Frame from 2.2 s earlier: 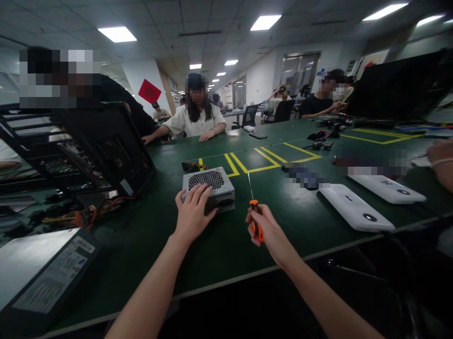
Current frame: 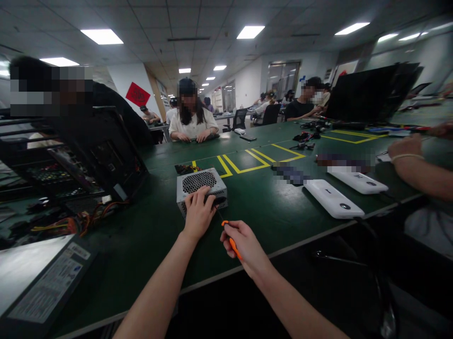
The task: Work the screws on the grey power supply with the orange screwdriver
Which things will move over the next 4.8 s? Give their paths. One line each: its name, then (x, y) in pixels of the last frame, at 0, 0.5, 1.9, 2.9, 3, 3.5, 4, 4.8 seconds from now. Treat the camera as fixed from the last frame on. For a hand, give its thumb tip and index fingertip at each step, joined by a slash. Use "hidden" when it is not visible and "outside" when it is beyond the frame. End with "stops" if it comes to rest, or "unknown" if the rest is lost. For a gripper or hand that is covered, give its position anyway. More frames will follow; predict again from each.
orange and black screwdriver: (229, 234) (229, 232) hidden (230, 231) (230, 229) (243, 229) (244, 223) (244, 221)
left hand: (214, 205)/(216, 199) (216, 207)/(221, 213) (202, 205)/(206, 191) (206, 204)/(206, 192) (208, 205)/(206, 191) (210, 202)/(206, 190) (216, 204)/(217, 187) (215, 202)/(217, 188)
right hand: (225, 225)/(226, 226) (224, 226)/(226, 226) (213, 237)/(211, 230) (228, 225)/(229, 224) (229, 224)/(229, 225) (242, 223)/(241, 222) (243, 219)/(243, 218) (246, 226)/(243, 219)

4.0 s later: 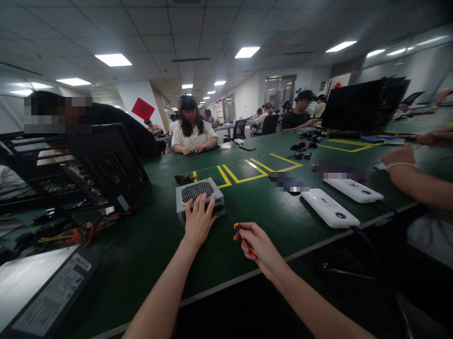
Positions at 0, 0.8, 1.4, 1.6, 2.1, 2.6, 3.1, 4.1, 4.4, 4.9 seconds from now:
orange and black screwdriver: (240, 233) (241, 230) (240, 232) (241, 230) (235, 221) (238, 221) (233, 228) (232, 224) (233, 224) (230, 221)
left hand: (214, 214)/(215, 197) (214, 212)/(215, 198) (214, 212)/(214, 198) (214, 212)/(214, 198) (212, 212)/(212, 198) (212, 219)/(213, 218) (212, 215)/(214, 214) stops
right hand: (239, 229)/(240, 227) (243, 236)/(240, 229) (242, 238)/(240, 233) (244, 236)/(242, 228) (240, 231)/(237, 227) (244, 225)/(242, 229) (238, 236)/(232, 231) (239, 234)/(229, 232) (238, 233)/(231, 226) (233, 231)/(229, 223)

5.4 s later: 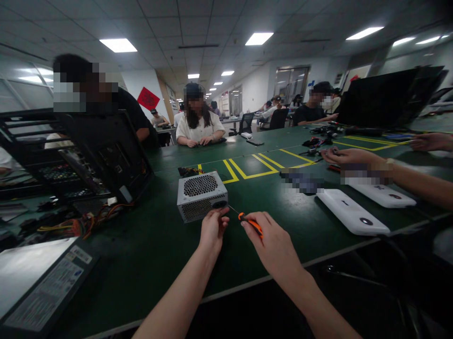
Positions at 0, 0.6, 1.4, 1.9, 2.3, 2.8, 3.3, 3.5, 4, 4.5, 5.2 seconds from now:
orange and black screwdriver: (245, 219) (241, 222) (241, 221) (240, 221) (240, 221) (243, 219) (242, 230) (242, 230) (231, 229) (224, 231) (228, 235)
left hand: (222, 213)/(222, 208) (222, 212)/(223, 208) (222, 213)/(223, 208) (217, 211)/(216, 209) (215, 209)/(215, 210) (215, 207)/(215, 208) (215, 208)/(214, 208) (214, 209)/(214, 208) (214, 211)/(214, 212) (215, 210)/(217, 211) (216, 207)/(220, 190)
right hand: (247, 224)/(245, 221) (245, 228)/(241, 220) (244, 229)/(238, 219) (242, 226)/(240, 219) (242, 229)/(238, 223) (243, 225)/(244, 220) (241, 234)/(235, 228) (243, 235)/(237, 232) (233, 236)/(226, 234) (229, 252)/(218, 235) (222, 236)/(223, 230)

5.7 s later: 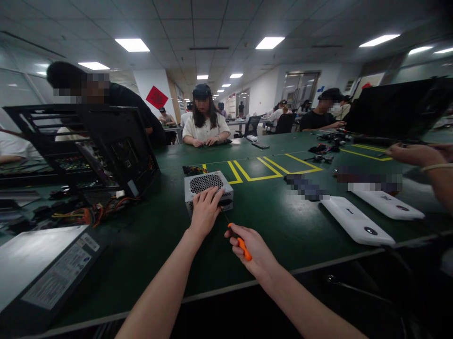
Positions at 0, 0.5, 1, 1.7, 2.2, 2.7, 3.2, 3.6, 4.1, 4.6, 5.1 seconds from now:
orange and black screwdriver: (236, 236) (235, 224) (235, 236) (227, 237) (224, 239) (224, 241) (227, 238) stops
left hand: (220, 206)/(224, 190) (220, 206)/(224, 190) (220, 206)/(224, 190) (219, 207)/(223, 192) (218, 208)/(221, 202) (218, 208)/(220, 204) (209, 209)/(213, 206) (217, 213)/(223, 212) stops
right hand: (230, 227)/(230, 229) (235, 227)/(233, 227) (230, 227)/(231, 226) (227, 227)/(221, 228) (226, 228)/(216, 231) (223, 229)/(216, 231) (226, 227)/(220, 230) (227, 226)/(218, 229) (222, 227)/(220, 229) (224, 230)/(222, 233) (224, 230)/(222, 233)

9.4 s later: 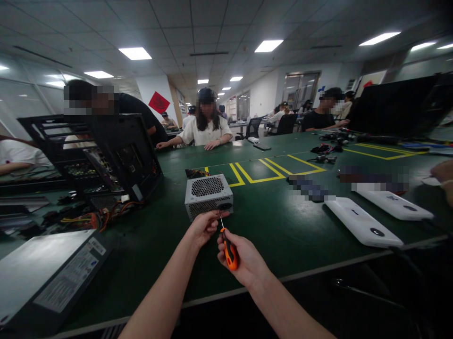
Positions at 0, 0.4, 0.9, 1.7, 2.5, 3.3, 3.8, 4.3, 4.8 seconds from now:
orange and black screwdriver: (226, 241) (225, 241) (225, 241) (230, 239) (228, 242) (234, 233) (228, 236) (226, 241) (225, 241)
right hand: (223, 229)/(224, 233) (225, 231)/(221, 233) (223, 231)/(219, 234) (224, 231)/(226, 232) (228, 264)/(219, 234) (234, 254)/(225, 245) (230, 267)/(220, 255) (228, 275)/(221, 254) (227, 274)/(221, 253)

